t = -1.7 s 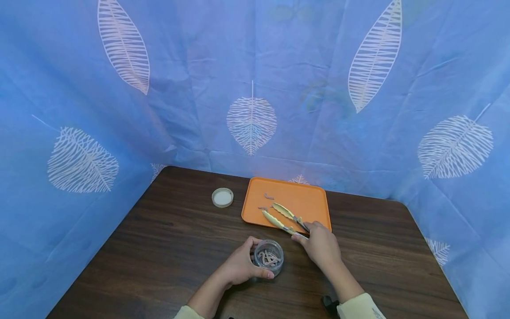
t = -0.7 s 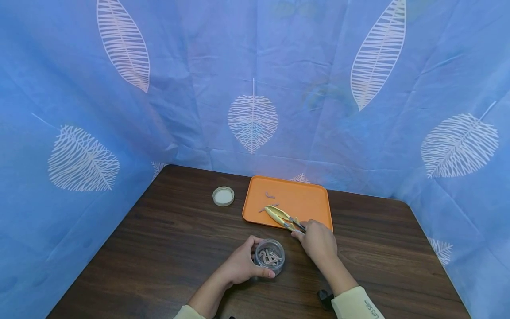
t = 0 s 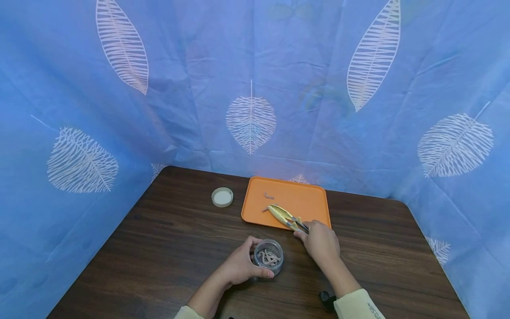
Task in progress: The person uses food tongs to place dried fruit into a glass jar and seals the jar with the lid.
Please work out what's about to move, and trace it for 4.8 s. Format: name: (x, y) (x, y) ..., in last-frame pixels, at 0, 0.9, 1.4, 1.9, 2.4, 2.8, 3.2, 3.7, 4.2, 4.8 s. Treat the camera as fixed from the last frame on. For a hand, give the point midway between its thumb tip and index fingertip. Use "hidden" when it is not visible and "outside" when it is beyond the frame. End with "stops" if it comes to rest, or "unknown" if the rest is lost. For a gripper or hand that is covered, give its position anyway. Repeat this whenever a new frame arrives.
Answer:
yellow-tipped metal tongs: (295, 223) (302, 236) (308, 250) (310, 263) (314, 268) (317, 263) (316, 259) (311, 245) (300, 231) (298, 225)
thin dried fruit strip: (265, 210) (270, 217) (269, 227) (269, 238) hidden hidden hidden hidden hidden hidden
right hand: (305, 229) (313, 244) (317, 258) (323, 272) (324, 276) (329, 271) (327, 267) (321, 250) (309, 235) (308, 230)

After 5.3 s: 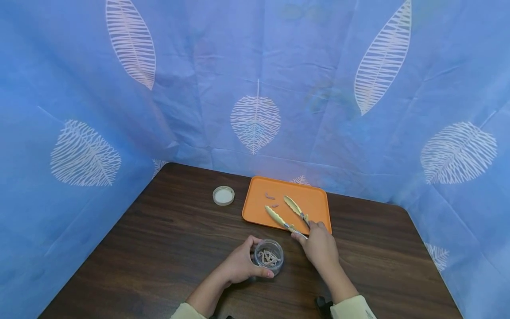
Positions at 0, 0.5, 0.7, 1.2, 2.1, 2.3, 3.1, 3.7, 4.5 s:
yellow-tipped metal tongs: (296, 223) (294, 223) (294, 224) (294, 222) (300, 227) (303, 229) (309, 252) (311, 271) (320, 272)
short dried fruit strip: (275, 206) (275, 206) (275, 206) (274, 207) hidden hidden hidden (269, 238) hidden
right hand: (307, 229) (303, 228) (303, 228) (304, 229) (310, 234) (312, 236) (320, 260) (321, 279) (333, 280)

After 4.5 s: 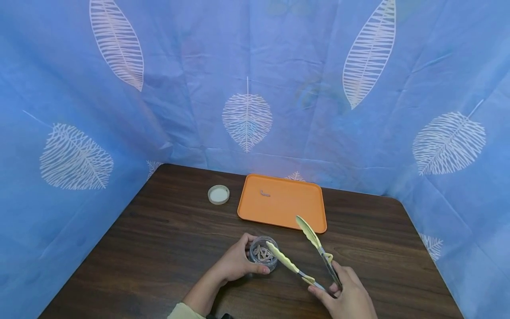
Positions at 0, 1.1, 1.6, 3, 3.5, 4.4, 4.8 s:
yellow-tipped metal tongs: (315, 267) (303, 228) (293, 211) (285, 208) (285, 209) (294, 208) (301, 211)
curved dried fruit strip: (265, 194) (265, 194) (265, 194) (263, 192) (263, 192) (271, 189) (277, 190)
right hand: (327, 274) (312, 233) (303, 215) (295, 213) (295, 214) (303, 214) (311, 216)

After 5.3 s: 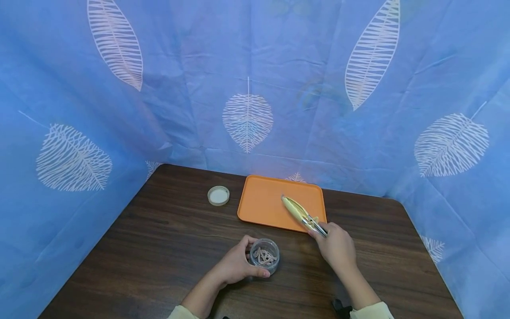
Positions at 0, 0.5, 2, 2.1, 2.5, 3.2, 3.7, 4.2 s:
yellow-tipped metal tongs: (310, 222) (313, 234) (306, 277) (306, 277) (314, 274) (349, 267) (384, 274) (380, 283)
right hand: (320, 229) (323, 241) (317, 286) (318, 287) (325, 282) (361, 273) (391, 291) (387, 301)

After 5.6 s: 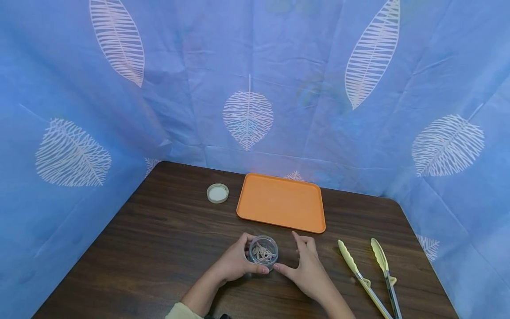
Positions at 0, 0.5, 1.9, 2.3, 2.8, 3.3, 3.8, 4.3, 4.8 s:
round cream jar lid: (218, 193) (218, 193) (218, 193) (218, 193) (218, 193) (220, 193) (220, 195) (219, 196) (219, 216)
left hand: (270, 255) (269, 256) (228, 221) (213, 202) (220, 192) (224, 194) (224, 195) (222, 197) (222, 217)
right hand: (290, 247) (270, 247) (270, 254) stops

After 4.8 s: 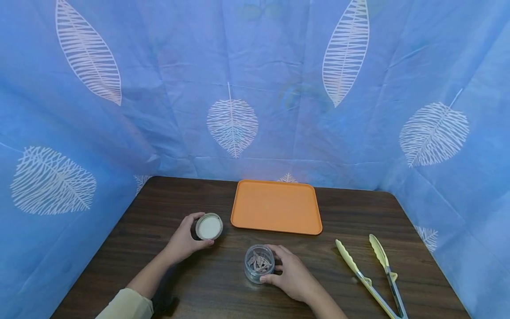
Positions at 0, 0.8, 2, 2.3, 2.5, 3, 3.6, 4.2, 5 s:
small glass jar: (260, 263) (258, 262) (263, 259) (262, 259) (263, 258) (267, 255) (267, 257) stops
round cream jar lid: (209, 227) (220, 252) (233, 249) (236, 246) (240, 246) (250, 247) (252, 251) (251, 255) (252, 257)
left hand: (215, 227) (228, 253) (239, 246) (243, 242) (247, 241) (254, 236) (258, 248) (259, 252) (259, 256)

